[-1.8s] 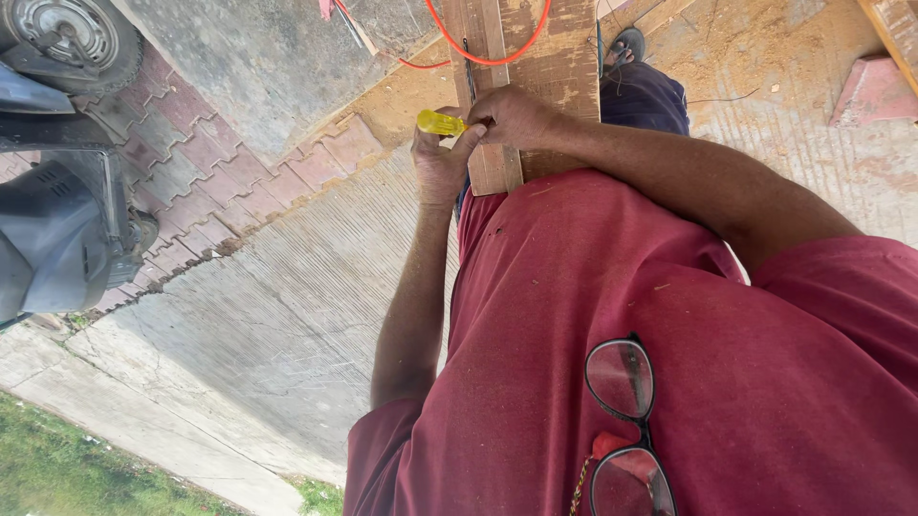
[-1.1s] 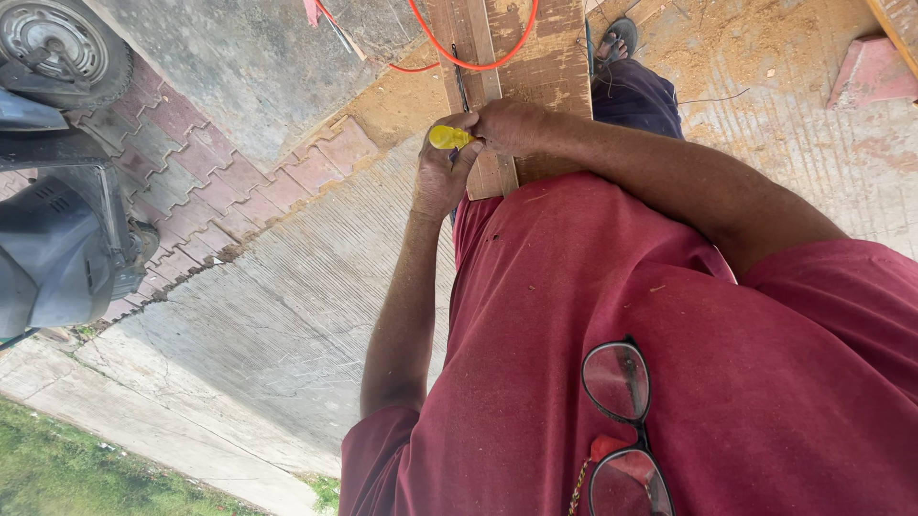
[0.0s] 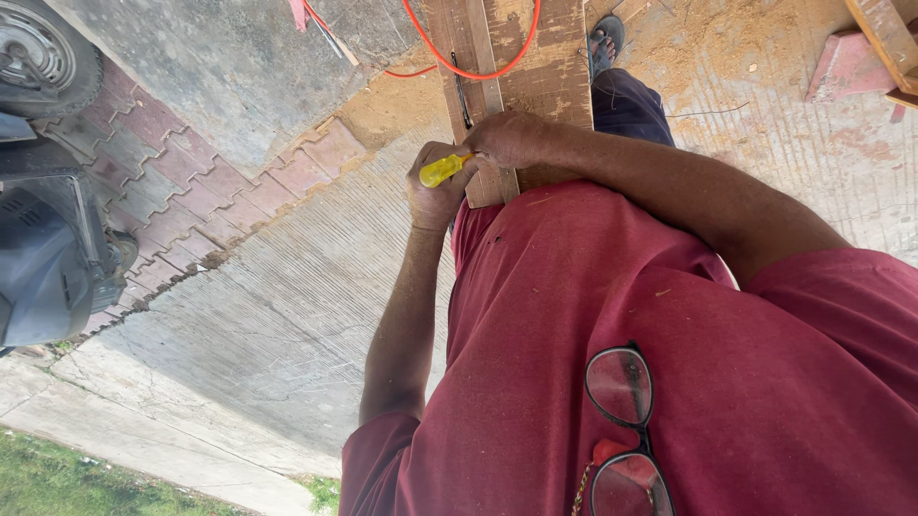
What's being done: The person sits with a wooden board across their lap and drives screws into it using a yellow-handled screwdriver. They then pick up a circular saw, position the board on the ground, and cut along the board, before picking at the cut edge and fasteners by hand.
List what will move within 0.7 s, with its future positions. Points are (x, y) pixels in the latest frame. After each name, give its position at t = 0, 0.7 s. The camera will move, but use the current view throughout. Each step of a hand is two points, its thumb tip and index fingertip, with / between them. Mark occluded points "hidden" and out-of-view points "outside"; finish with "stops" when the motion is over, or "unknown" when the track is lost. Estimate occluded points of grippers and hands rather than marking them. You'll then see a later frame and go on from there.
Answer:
right hand: (468, 166)/(463, 157) (490, 161)/(485, 156)

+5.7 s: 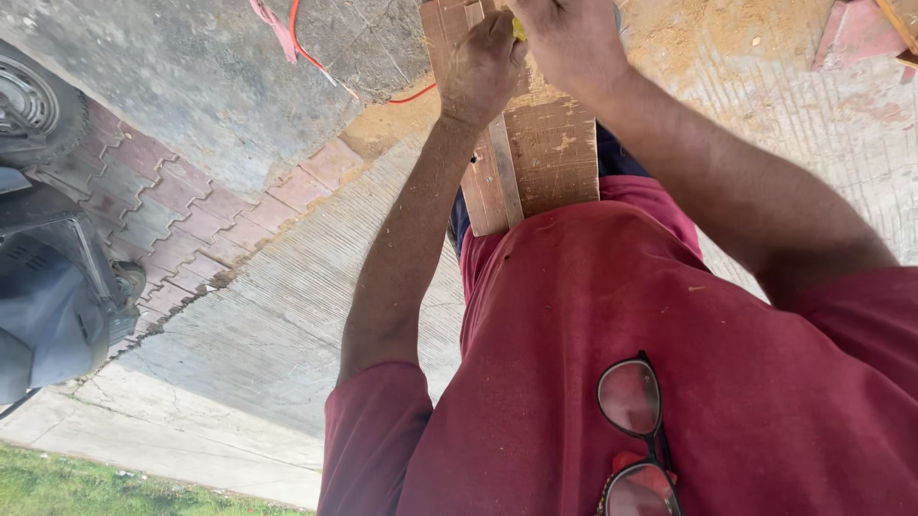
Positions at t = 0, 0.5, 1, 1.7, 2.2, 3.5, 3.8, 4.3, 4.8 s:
yellow-handled screwdriver: (518, 29) (523, 37) (529, 26) (523, 32) (509, 22) (512, 30) (466, 20) (495, 44) (513, 41)
left hand: (540, 26)/(522, 2) (544, 36)/(521, 16) (531, 29)/(509, 27) (539, 48)/(535, 26) (534, 39)/(527, 16) (539, 27)/outside (511, 17)/(491, 3) (518, 53)/(511, 35) (486, 32)/outside

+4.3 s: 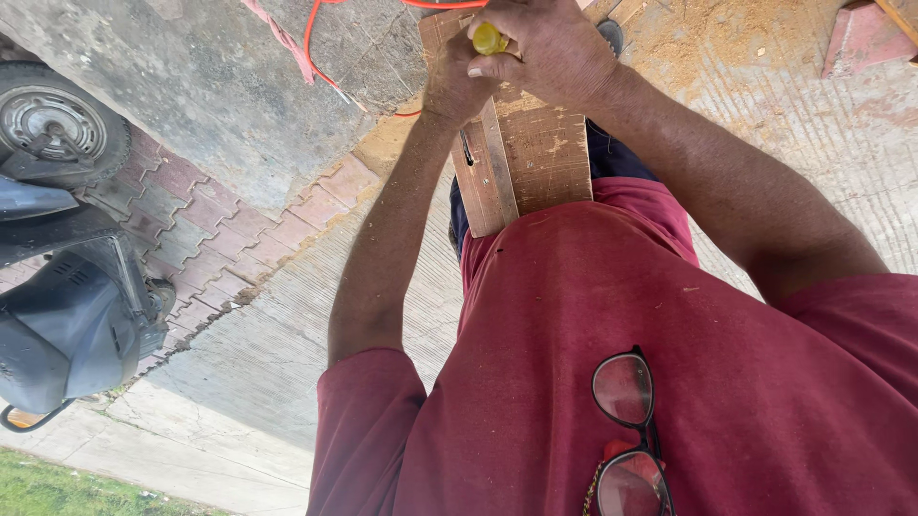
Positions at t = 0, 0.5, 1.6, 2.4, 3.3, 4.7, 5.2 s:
yellow-handled screwdriver: (489, 39) (506, 36) (492, 49) (484, 44) (475, 51) (483, 32) (486, 20)
left hand: (516, 52)/(509, 36) (481, 29)/outside (492, 58)/(483, 10) (483, 59)/(480, 24) (464, 39)/(465, 19) (493, 8)/outside (506, 9)/outside
right hand: (475, 77)/(485, 32) (480, 56)/(494, 35) (478, 58)/(480, 46) (482, 63)/(480, 54) (619, 24)/(615, 9) (546, 149)/(531, 144) unknown

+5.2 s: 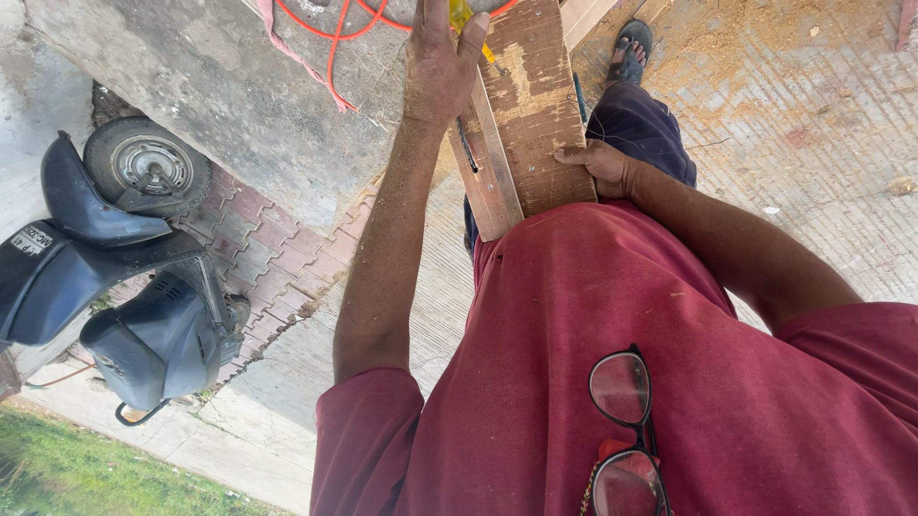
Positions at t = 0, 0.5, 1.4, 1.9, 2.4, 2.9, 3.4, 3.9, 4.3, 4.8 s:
yellow-handled screwdriver: (470, 29) (478, 63) (470, 77) (477, 108) (468, 65) (449, 90) (474, 64) (475, 69) (476, 70) (468, 59)
left hand: (488, 16)/outside (490, 73)/(482, 37) (463, 87)/(471, 73) (478, 113)/(492, 101) (474, 66)/(456, 41) (432, 102)/(440, 87) (440, 58)/(455, 47) (452, 67)/(454, 60) (445, 69)/(452, 49) (453, 63)/(450, 37)

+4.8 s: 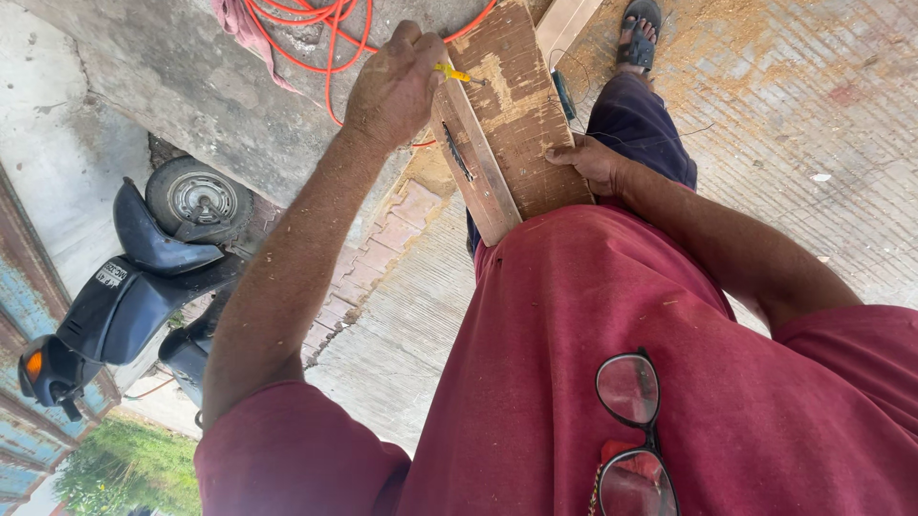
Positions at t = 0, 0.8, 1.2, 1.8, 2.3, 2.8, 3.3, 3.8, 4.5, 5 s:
yellow-handled screwdriver: (450, 72) (440, 75) (439, 74) (444, 73) (431, 66) (436, 70) (396, 75) (368, 185) (402, 101) (367, 46)
wooden board with guide strip: (503, 118) (504, 115) (505, 116) (505, 115) (504, 113) (503, 115) (505, 114) (511, 81) (499, 10) outside
blue circular saw: hidden hidden hidden hidden hidden hidden hidden hidden (509, 69) (511, 10)
left hand: (437, 78)/(430, 54) (436, 75)/(424, 59) (440, 67)/(422, 54) (447, 74)/(429, 25) (433, 59)/(408, 20) (445, 69)/(420, 35) (387, 68)/(341, 48) (339, 224)/(347, 214) (402, 74)/(373, 60) unknown
right hand: (542, 153)/(532, 149) (543, 148)/(533, 144) (542, 150)/(532, 147) (542, 149)/(532, 146) (542, 147)/(533, 144) (543, 147)/(534, 142) (548, 138)/(541, 138) (597, 89)/(568, 59) outside outside

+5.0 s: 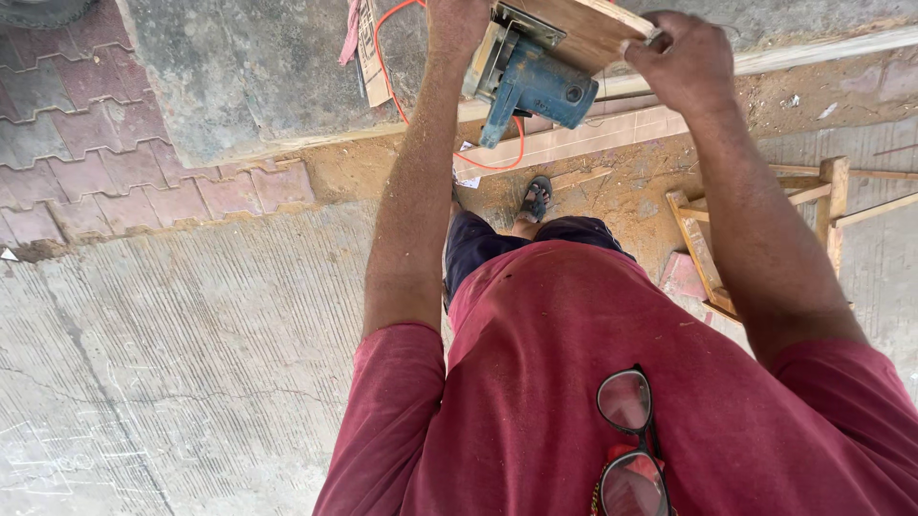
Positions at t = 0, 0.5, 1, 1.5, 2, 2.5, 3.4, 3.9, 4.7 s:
wooden board with guide strip: (588, 23) outside (556, 12) outside outside outside outside outside outside
blue circular saw: (534, 86) (511, 63) (500, 70) (523, 17) (512, 25) (514, 19) (516, 16) (514, 14) (531, 28)
right hand: (613, 51)/(630, 22) (574, 34)/(584, 5) (570, 51)/(568, 31) outside outside outside outside outside outside

